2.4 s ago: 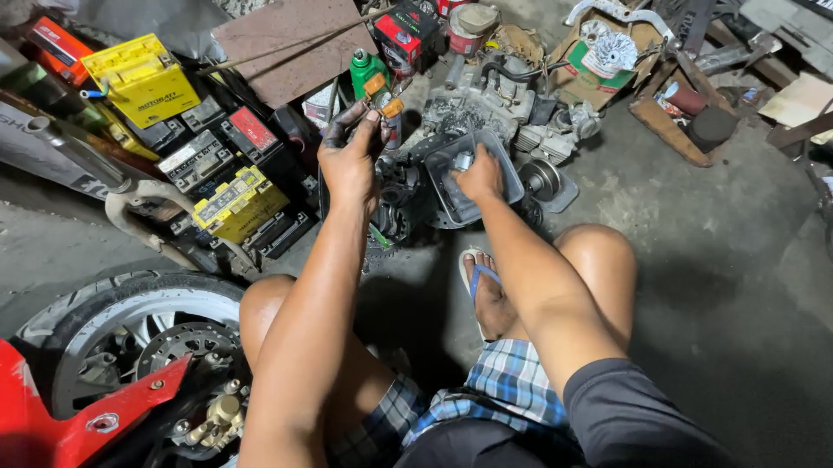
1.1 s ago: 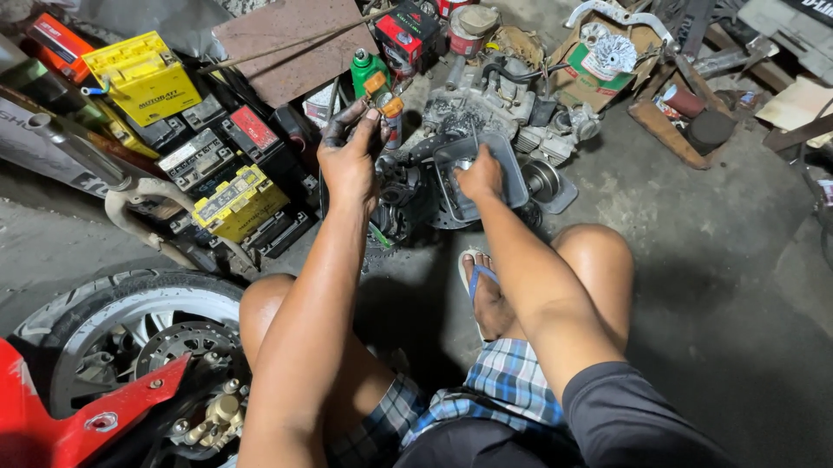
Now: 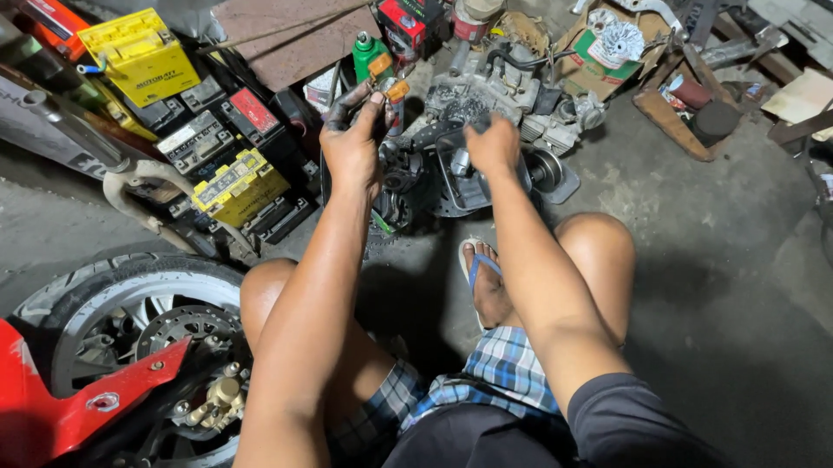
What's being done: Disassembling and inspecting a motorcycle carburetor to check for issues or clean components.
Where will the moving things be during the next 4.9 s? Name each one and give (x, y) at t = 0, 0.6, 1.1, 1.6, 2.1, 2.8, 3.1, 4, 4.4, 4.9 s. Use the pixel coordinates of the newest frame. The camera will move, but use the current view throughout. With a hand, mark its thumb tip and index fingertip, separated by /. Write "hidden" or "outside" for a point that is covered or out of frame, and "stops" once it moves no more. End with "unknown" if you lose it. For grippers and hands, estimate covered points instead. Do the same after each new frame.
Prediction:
orange twin carburetor float: (388, 78) (394, 80) (387, 73) (384, 74) (390, 79) (405, 83) (413, 92) (441, 90) (441, 93) (446, 99)
left hand: (374, 100)/(369, 89) (385, 102)/(380, 90) (376, 101)/(373, 92) (376, 105)/(372, 97) (376, 103)/(369, 92) (386, 108)/(386, 98) (392, 109)/(392, 100) (394, 203)/(368, 126) (386, 206)/(357, 133) (374, 199)/(353, 138)
right hand: (469, 129)/(490, 117) (406, 111)/(398, 89) (398, 107)/(392, 89) (400, 107)/(392, 91) (455, 57)/(448, 46) (433, 77)/(426, 75) (431, 95)/(428, 95) (458, 91)/(458, 97) (458, 92)/(454, 98) (461, 101)/(462, 102)

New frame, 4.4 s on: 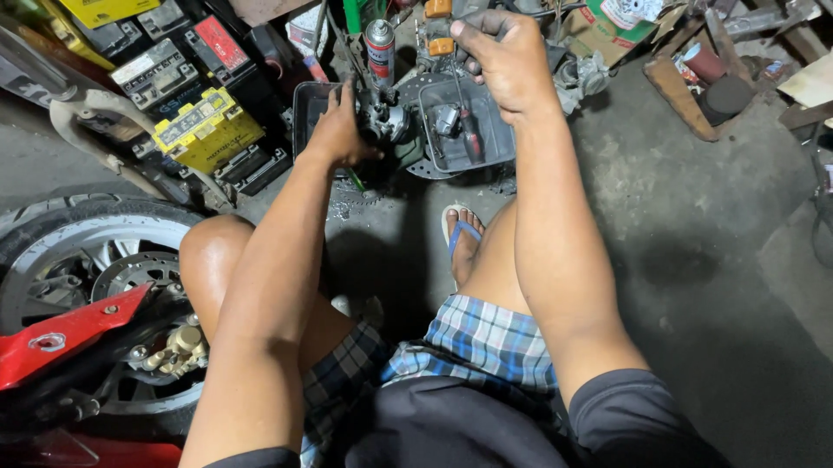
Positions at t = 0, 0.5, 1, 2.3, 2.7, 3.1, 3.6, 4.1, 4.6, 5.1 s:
orange twin carburetor float: (440, 29) (445, 39) (449, 40) (412, 26) (400, 28) (399, 22) (406, 19) (402, 25) (377, 52) (376, 53)
silver carburetor body: (387, 122) (387, 122) (395, 123) (312, 55) (315, 73) (292, 70) (314, 71) (314, 63) (293, 65) (268, 67)
left hand: (373, 160)/(346, 75) (361, 152)/(342, 81) (386, 150)/(349, 86) (395, 101)/(341, 30) (399, 95)/(312, 53) (394, 73)/(339, 60) (343, 60)/(369, 51) (354, 66)/(355, 42) (334, 57)/(353, 40) (342, 61)/(356, 40)
right hand: (459, 29)/(454, 37) (462, 43)/(463, 44) (468, 38)/(467, 52) (431, 32)/(435, 39) (418, 34)/(418, 42) (417, 31)/(414, 34) (424, 27)/(422, 32) (421, 31)/(420, 35) (397, 54)/(396, 57) (395, 55)/(394, 63)

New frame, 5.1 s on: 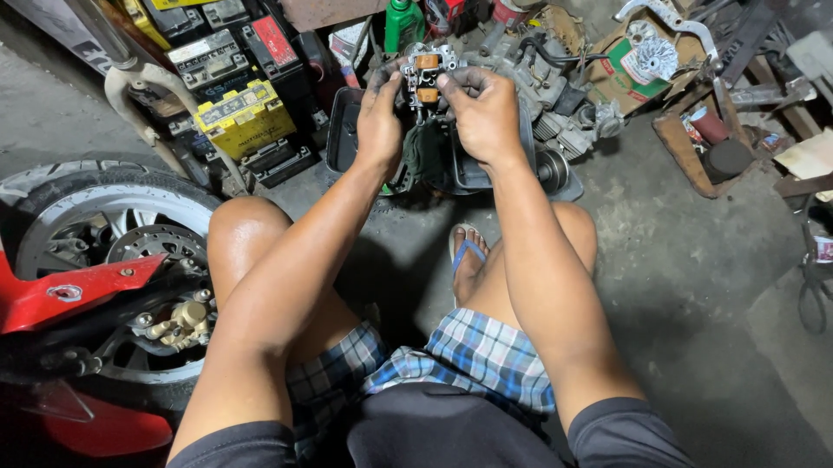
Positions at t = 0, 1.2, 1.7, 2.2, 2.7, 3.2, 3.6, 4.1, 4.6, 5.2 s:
orange twin carburetor float: (427, 78) (431, 78) (430, 77) (429, 77) (435, 72) (470, 77) (437, 111) (442, 121) (444, 117) (448, 114)
silver carburetor body: (424, 83) (427, 83) (427, 82) (426, 82) (424, 82) (442, 118) (442, 138) (440, 138) (443, 128) (451, 123)
left hand: (394, 80)/(408, 64) (400, 83)/(410, 64) (403, 81)/(410, 64) (405, 80)/(411, 62) (392, 77)/(409, 67) (413, 98)/(427, 93) (413, 107)/(414, 103) (401, 92)/(425, 98) (409, 88)/(435, 91) (427, 100)/(442, 92)
right hand: (444, 83)/(441, 90) (448, 83)/(446, 88) (447, 82)/(444, 89) (446, 82)/(444, 88) (453, 78)/(453, 79) (496, 91)/(495, 81) (480, 123)/(463, 102) (472, 124)/(464, 117) (476, 122)/(461, 115) (492, 118)/(468, 98)

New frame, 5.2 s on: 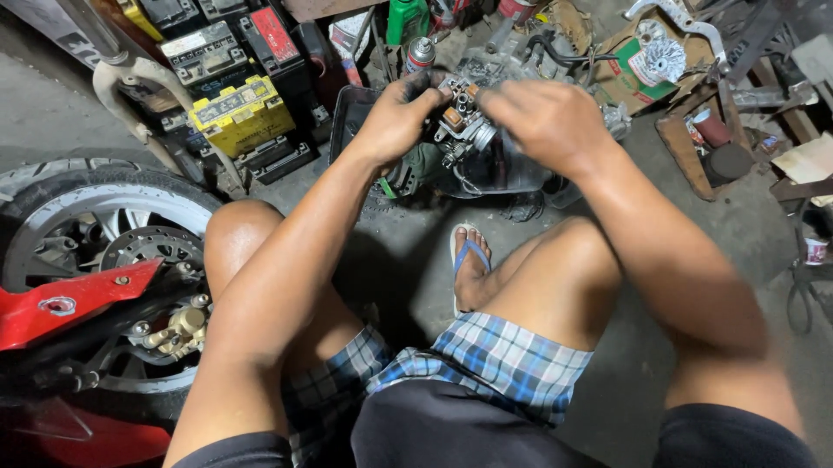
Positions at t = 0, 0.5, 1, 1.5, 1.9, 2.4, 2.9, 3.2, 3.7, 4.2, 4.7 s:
orange twin carburetor float: (459, 109) (464, 99) (461, 95) (469, 95) (462, 91) hidden hidden hidden hidden hidden hidden
silver carburetor body: (462, 118) (459, 105) (456, 101) (468, 101) (450, 93) (452, 92) (451, 83) (451, 80) (455, 84) (452, 81) (447, 79)
left hand: (439, 94)/(454, 85) (443, 90)/(447, 71) (447, 89)/(451, 69) (451, 90)/(446, 68) (455, 95)/(450, 64) (461, 101)/(455, 70) (457, 91)/(448, 56) (458, 97)/(443, 57) (462, 102)/(451, 59) (460, 102)/(450, 58) (454, 98)/(442, 54)
right hand: (508, 115)/(484, 94) (483, 110)/(470, 71) (473, 116)/(462, 74) (501, 67)/(505, 53) (468, 81)/(468, 68) (471, 82)/(480, 69) (472, 82)/(480, 59) (474, 84)/(476, 57) (477, 89)/(480, 76) (472, 86)/(475, 73) (468, 77)/(472, 70)

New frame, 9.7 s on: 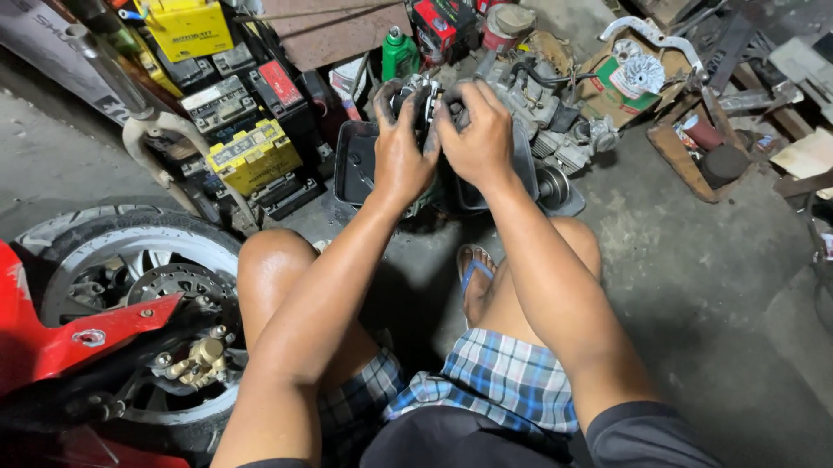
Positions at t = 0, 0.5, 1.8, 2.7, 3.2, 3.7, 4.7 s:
orange twin carburetor float: hidden hidden hidden hidden (449, 86) (443, 83) (431, 79)
silver carburetor body: (426, 104) (427, 102) (440, 86) (439, 94) (437, 93) (432, 97) (433, 83)
left hand: (437, 132)/(418, 94) (435, 121)/(425, 89) (443, 106)/(438, 72) (447, 108)/(442, 70) (441, 110)/(433, 76) (437, 110)/(430, 76) (414, 80)/(390, 48)
right hand: (443, 108)/(448, 100) (437, 102)/(444, 104) (451, 87)/(451, 81) (454, 83)/(461, 90) (450, 88)/(453, 89) (445, 91)/(448, 92) (430, 132)/(460, 66)

